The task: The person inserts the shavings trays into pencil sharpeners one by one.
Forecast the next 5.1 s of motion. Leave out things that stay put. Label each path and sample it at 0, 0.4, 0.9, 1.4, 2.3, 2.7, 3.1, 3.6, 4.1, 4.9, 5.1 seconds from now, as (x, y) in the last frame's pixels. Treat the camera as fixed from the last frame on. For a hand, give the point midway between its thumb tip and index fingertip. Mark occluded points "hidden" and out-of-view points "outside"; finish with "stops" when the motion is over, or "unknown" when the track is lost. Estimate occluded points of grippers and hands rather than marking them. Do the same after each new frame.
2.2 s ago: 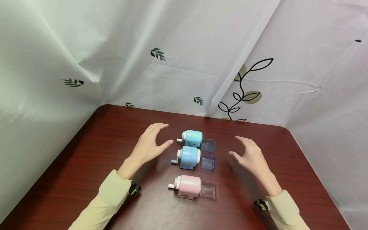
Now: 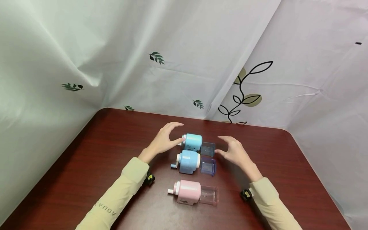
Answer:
left hand: (181, 132) (183, 135) (187, 137) (190, 138) (192, 141) stops
right hand: (215, 145) (213, 147) (210, 148) (207, 149) (207, 150) stops

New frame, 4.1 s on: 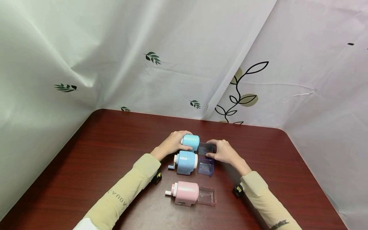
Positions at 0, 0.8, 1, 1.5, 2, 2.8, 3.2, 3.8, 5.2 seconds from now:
right hand: (204, 150) (202, 151) (201, 150) (200, 150) (199, 149) stops

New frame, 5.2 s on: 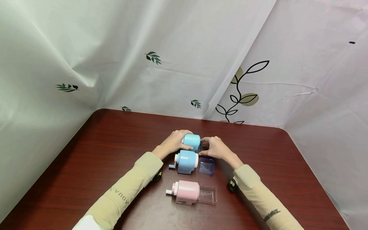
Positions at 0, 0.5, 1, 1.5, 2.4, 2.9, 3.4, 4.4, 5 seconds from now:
right hand: (197, 149) (197, 149) (196, 150) (195, 149) (193, 149) (193, 149) (193, 151) (201, 147) (204, 151)

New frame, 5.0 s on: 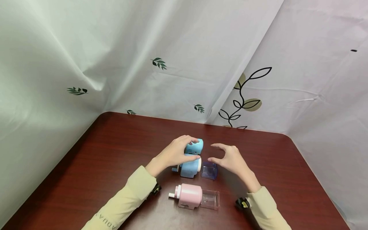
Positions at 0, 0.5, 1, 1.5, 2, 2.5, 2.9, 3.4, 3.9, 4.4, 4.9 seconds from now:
purple transparent shavings tray: (209, 171) (209, 171) (210, 170) (210, 170) (210, 170) (211, 170) (210, 170) (207, 170) (205, 171) (203, 172) (201, 174)
left hand: (196, 151) (194, 161) (193, 166) (194, 167) (195, 166) stops
right hand: (208, 154) (210, 163) (210, 172) (209, 174) (209, 173) (210, 173) (209, 173) (207, 173) (203, 172) (200, 172) (198, 172)

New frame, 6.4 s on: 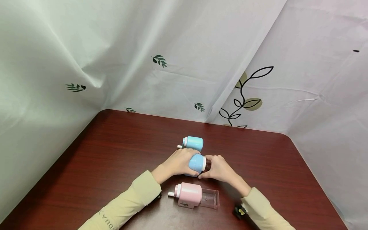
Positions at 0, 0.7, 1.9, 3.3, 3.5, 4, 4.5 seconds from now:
left hand: (197, 167) (197, 166) (200, 161) (196, 183) (195, 189) (193, 197) (192, 197)
right hand: (197, 173) (196, 171) (201, 166) (212, 191) (211, 197) (213, 203) (213, 203)

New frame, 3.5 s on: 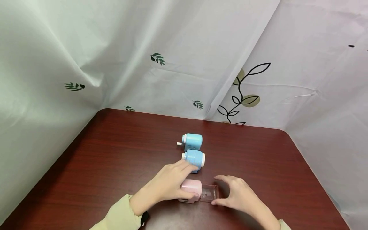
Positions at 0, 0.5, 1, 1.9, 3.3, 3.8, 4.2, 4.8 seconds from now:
pink transparent shavings tray: (209, 194) (210, 193) (209, 194) (203, 196) (200, 198) (200, 197) (199, 198) (196, 201)
left hand: (194, 184) (193, 192) stops
right hand: (211, 192) (212, 198) (213, 199) (204, 199) (198, 199) stops

